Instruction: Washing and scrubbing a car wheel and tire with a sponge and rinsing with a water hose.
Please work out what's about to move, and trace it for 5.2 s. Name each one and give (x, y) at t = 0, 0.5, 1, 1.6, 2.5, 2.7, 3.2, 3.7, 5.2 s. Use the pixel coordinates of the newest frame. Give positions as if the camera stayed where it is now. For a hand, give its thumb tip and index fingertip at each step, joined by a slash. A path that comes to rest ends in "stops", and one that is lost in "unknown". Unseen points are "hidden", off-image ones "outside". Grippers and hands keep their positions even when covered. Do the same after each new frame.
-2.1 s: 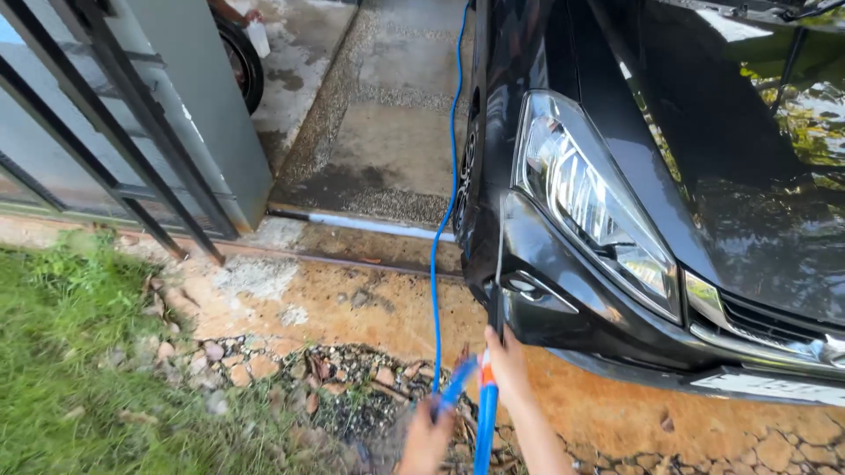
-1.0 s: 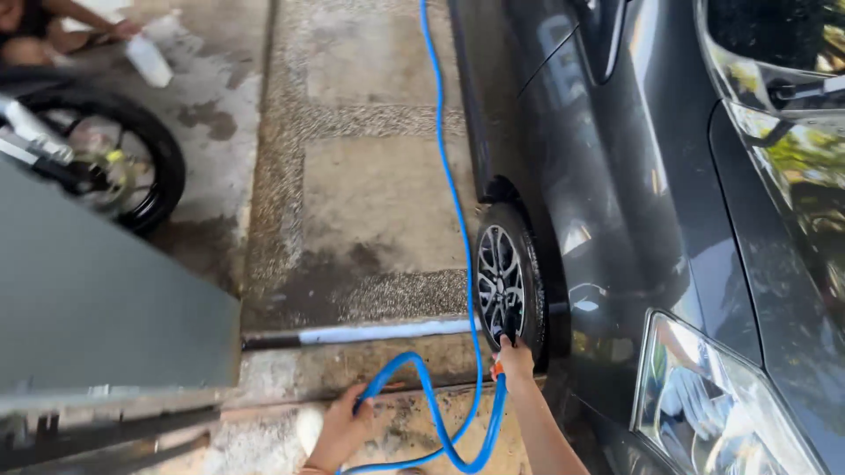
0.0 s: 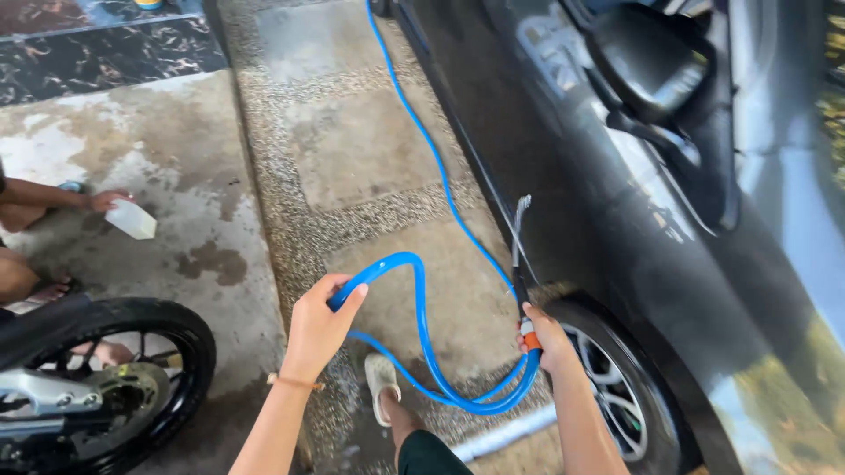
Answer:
blue hose with black spray nozzle: (526, 314) (466, 182) (413, 114) (393, 84) (406, 17) outside outside outside (416, 32)
left hand: (363, 290)/(354, 283) (380, 203)/(375, 195) (343, 138)/(339, 132) (354, 104)/(353, 100) (356, 30)/(354, 25) (370, 9)/(368, 5) (376, 6)/(376, 6) (374, 20)/(374, 28) (447, 53)/(441, 57)
right hand: (526, 304)/(521, 313) (463, 183)/(461, 190) (413, 118)/(416, 127) (395, 102)/(400, 108) (407, 25)/(413, 29) outside outside outside (409, 31)/(418, 34)

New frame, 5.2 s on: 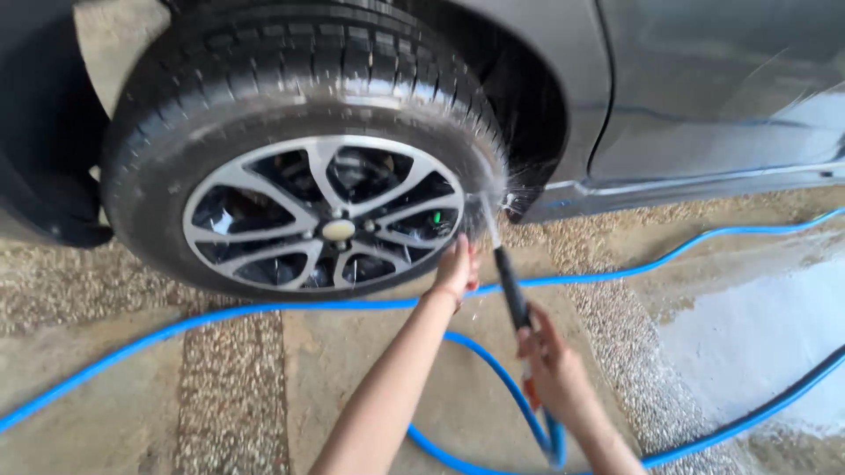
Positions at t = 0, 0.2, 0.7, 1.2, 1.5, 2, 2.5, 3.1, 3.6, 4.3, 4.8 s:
blue hose with black spray nozzle: (519, 310) (548, 208) (496, 115) (427, 99) (340, 94) (150, 154) (130, 207) (325, 309) (405, 313) (673, 345) (673, 406)
left hand: (463, 241)/(472, 261) (428, 264)/(431, 275) (323, 293)/(327, 299) (264, 305)/(267, 316) (253, 329)/(260, 333) (245, 358)/(249, 362) (258, 358)/(261, 363) (237, 297)/(244, 293) (355, 279)/(366, 289) (629, 398)/(628, 405) (618, 431)/(612, 442)
right hand: (525, 338)/(529, 307) (549, 240)/(549, 199) (495, 115)/(491, 70) (412, 69)/(400, 30) (305, 62)/(289, 18) (127, 160)/(104, 124) (123, 188)/(136, 182) (305, 312)/(289, 290) (412, 341)/(411, 301) outside outside

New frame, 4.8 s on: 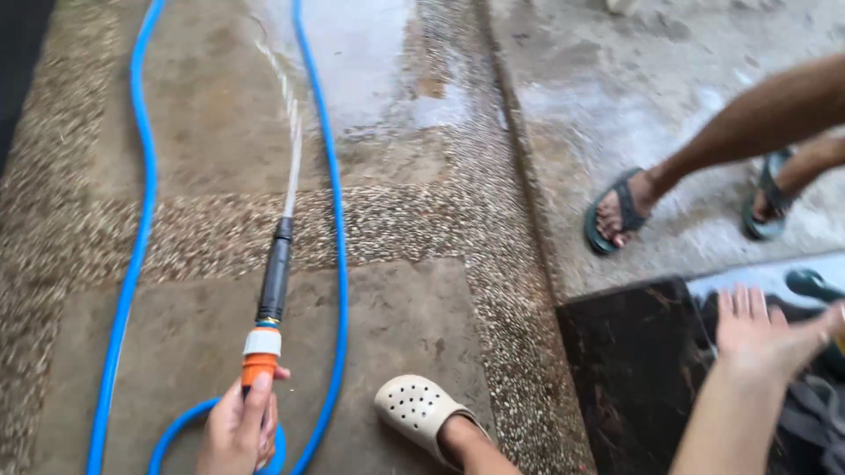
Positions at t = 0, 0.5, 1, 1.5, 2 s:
blue hose with black spray nozzle: (271, 301) (337, 304) (345, 357) outside outside
teal and orange water dipper: hidden outside (562, 165) (310, 314) (321, 338)
yellow sponge: hidden outside (574, 186) (322, 315) (310, 347)
left hand: (262, 380)/(283, 376) (306, 402)/(314, 397) (311, 460)/(322, 434) outside outside
right hand: (802, 285)/(761, 278) (781, 248)/(782, 250) (560, 249)/(551, 248) (358, 355)/(367, 359) (325, 357)/(305, 332)

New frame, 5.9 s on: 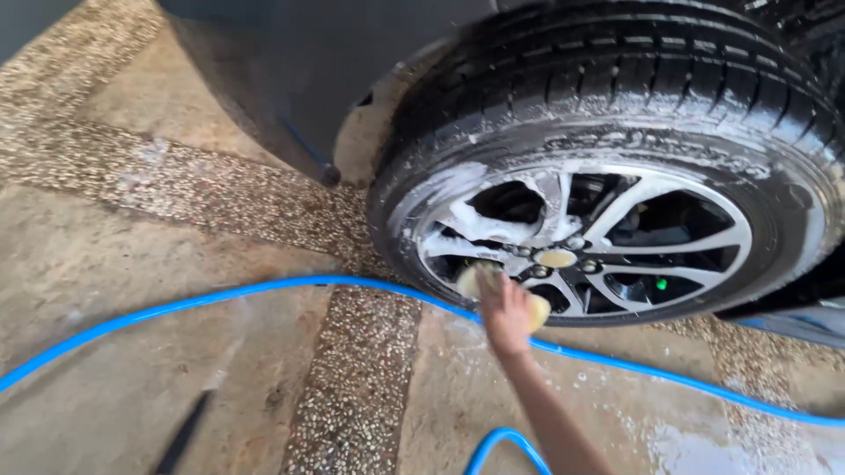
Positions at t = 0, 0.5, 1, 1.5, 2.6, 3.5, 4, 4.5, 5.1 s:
yellow sponge: (502, 296) (542, 284) (639, 283) (648, 236) (668, 290) (625, 302) (619, 333) (513, 281) (545, 266)
right hand: (481, 299)/(488, 274) (533, 297)/(549, 275) (611, 280)/(635, 252) (612, 237)/(654, 230) (644, 289)/(683, 295) (596, 300)/(631, 298) (587, 321)/(623, 334) (517, 292)/(536, 296) (530, 273)/(555, 272)

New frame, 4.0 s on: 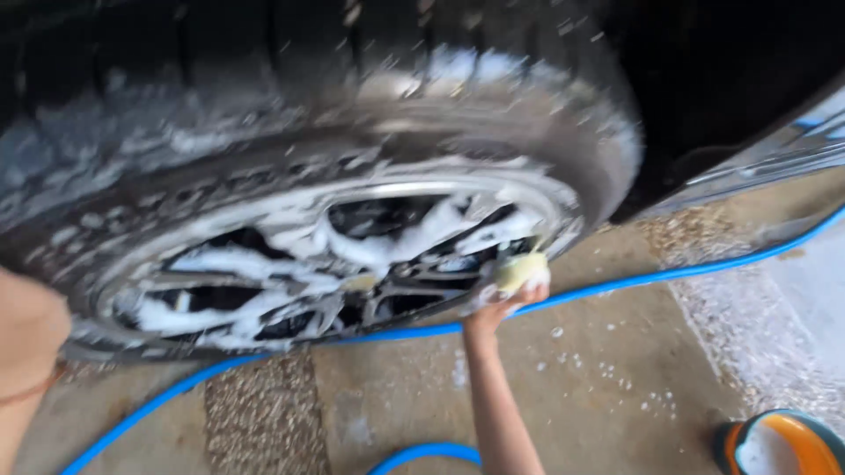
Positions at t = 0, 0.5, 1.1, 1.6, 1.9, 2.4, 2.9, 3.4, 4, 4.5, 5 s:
yellow sponge: (520, 273) (365, 293) (373, 278) (371, 296) (356, 292) (510, 162) (187, 410) (247, 435) (201, 360) (287, 343) (417, 324)
right hand: (484, 274)/(524, 273) (373, 305)/(401, 293) (363, 291)/(383, 285) (380, 308)/(375, 294) (372, 302)/(366, 289) (428, 210)/(503, 158) outside/(187, 397) (217, 464)/(223, 402) (205, 391)/(171, 393) (293, 376)/(269, 364) (395, 338)/(419, 321)

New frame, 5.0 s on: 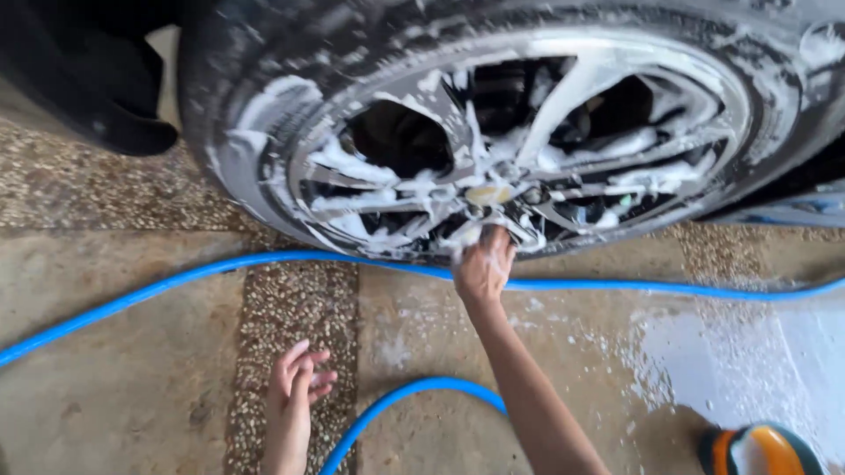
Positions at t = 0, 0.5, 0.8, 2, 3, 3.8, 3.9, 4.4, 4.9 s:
yellow sponge: (478, 241) (477, 242) (442, 265) (288, 234) (319, 200) (339, 160) (330, 198) (474, 190) (464, 197)
left hand: (302, 362)/(303, 343) (302, 370)/(303, 352) (311, 372)/(312, 353) (275, 409)/(279, 386) (273, 417)/(278, 391) (275, 432)/(277, 405) (277, 428)/(280, 401) (274, 431)/(280, 399) (288, 419)/(294, 390)
right hand: (457, 247)/(479, 240) (479, 239)/(482, 223) (447, 266)/(451, 257) (301, 235)/(322, 214) (336, 184)/(353, 168) (362, 139)/(382, 126) (356, 176)/(383, 145) (462, 213)/(452, 193) (472, 182)/(493, 155)

